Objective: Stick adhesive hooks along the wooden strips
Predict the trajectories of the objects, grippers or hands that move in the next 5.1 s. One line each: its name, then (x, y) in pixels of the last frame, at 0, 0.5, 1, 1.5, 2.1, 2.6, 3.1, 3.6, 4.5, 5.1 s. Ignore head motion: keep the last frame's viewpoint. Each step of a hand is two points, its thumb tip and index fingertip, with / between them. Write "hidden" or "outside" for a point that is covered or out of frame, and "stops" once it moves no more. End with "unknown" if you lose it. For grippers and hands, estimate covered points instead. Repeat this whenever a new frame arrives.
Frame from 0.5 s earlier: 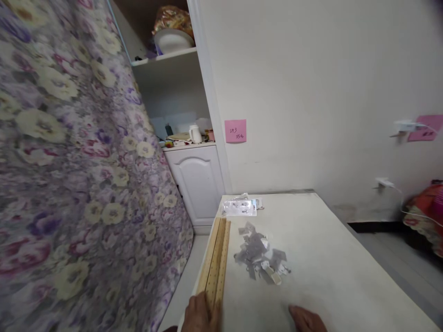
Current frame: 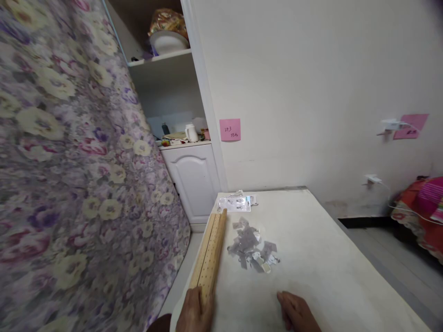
dotted wooden strip: (213, 258) (283, 292) (291, 291) (294, 291) (297, 298) (296, 297) (296, 297) (297, 298) (304, 302) (304, 302)
white adhesive hook: (273, 259) (273, 259) (273, 259) (273, 259) (273, 259) (273, 259) (277, 261) (267, 269) (241, 304) (243, 313)
left hand: (210, 294)/(206, 293) (255, 327)/(256, 304) (247, 316)/(243, 288) (243, 303)/(242, 290) (240, 303)/(243, 287) (234, 306)/(240, 286) unknown
right hand: (278, 292)/(285, 318) (339, 274)/(335, 264) (357, 287)/(355, 279) (364, 289)/(362, 285) (367, 293)/(368, 296) (289, 261)/(286, 260) (285, 262)/(284, 264) (271, 276)/(270, 278) (246, 301)/(243, 305) (242, 326)/outside

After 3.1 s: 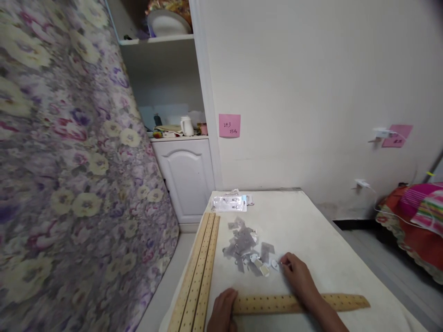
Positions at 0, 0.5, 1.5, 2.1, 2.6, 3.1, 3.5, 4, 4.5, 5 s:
dotted wooden strip: (296, 303) (297, 304) (307, 308) stops
white adhesive hook: (276, 265) (267, 274) (237, 315) (240, 325) outside (241, 328) (239, 311) (238, 305) stops
right hand: (285, 265)/(283, 268) (272, 281)/(271, 283) (246, 310)/(242, 315) outside outside (257, 316)/(252, 319) (246, 303)/(242, 306) (244, 296)/(240, 299) (244, 298)/(241, 301) (242, 298)/(238, 299)

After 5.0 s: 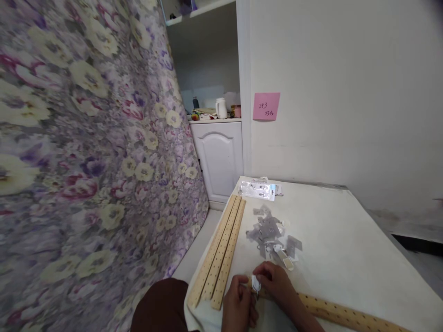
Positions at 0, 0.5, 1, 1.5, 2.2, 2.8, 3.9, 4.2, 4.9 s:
right hand: (260, 277)/(256, 276) (260, 276)/(257, 277) (261, 278)/(257, 279) (262, 278)/(259, 281) (260, 278)/(258, 280) (258, 281)/(257, 279) (256, 279)/(256, 272) (257, 277)/(258, 271) (328, 317)/(320, 303)

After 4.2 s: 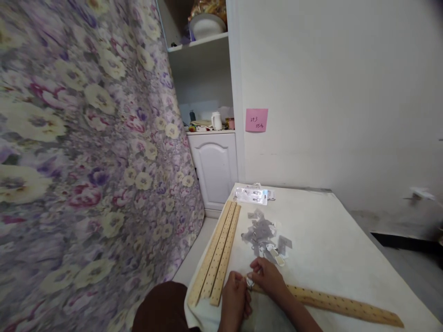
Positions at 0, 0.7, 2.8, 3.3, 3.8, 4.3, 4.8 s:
white adhesive hook: (250, 281) (247, 272) stops
white adhesive hook: hidden hidden (290, 266) (281, 285) (280, 282) (272, 279) (282, 304)
right hand: (252, 274)/(253, 268) (314, 304)/(307, 293) (294, 268)/(297, 277) (284, 287)/(288, 292) (280, 283)/(283, 289) (275, 286)/(275, 291) (280, 294)/(283, 298)

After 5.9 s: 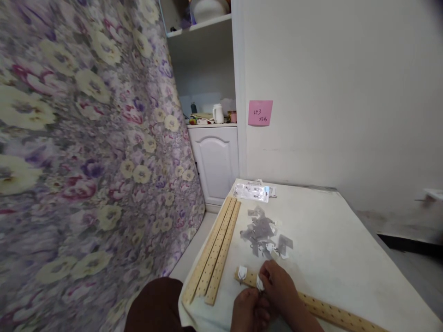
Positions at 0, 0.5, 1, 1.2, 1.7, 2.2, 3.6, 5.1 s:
left hand: (261, 285)/(259, 295) (262, 290)/(259, 293) (263, 286)/(262, 295) (263, 286)/(265, 294) (263, 286)/(266, 292) (265, 281)/(266, 293) (261, 288)/(261, 298) (282, 301)/(281, 310)
right hand: (265, 276)/(263, 279) (267, 276)/(264, 280) (266, 279)/(265, 279) (268, 279)/(264, 277) (267, 279)/(264, 280) (266, 280)/(264, 279) (270, 272)/(267, 275) (295, 283)/(289, 282)

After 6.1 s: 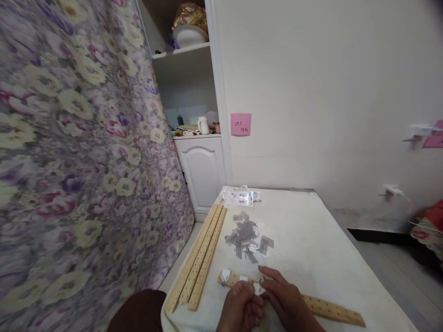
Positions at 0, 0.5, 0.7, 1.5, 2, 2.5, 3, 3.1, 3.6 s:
right hand: (271, 293)/(261, 290) (268, 292)/(257, 280) (270, 289)/(260, 278) (269, 282)/(266, 286) (266, 280)/(265, 285) (266, 282)/(264, 285) (271, 286)/(267, 286) stops

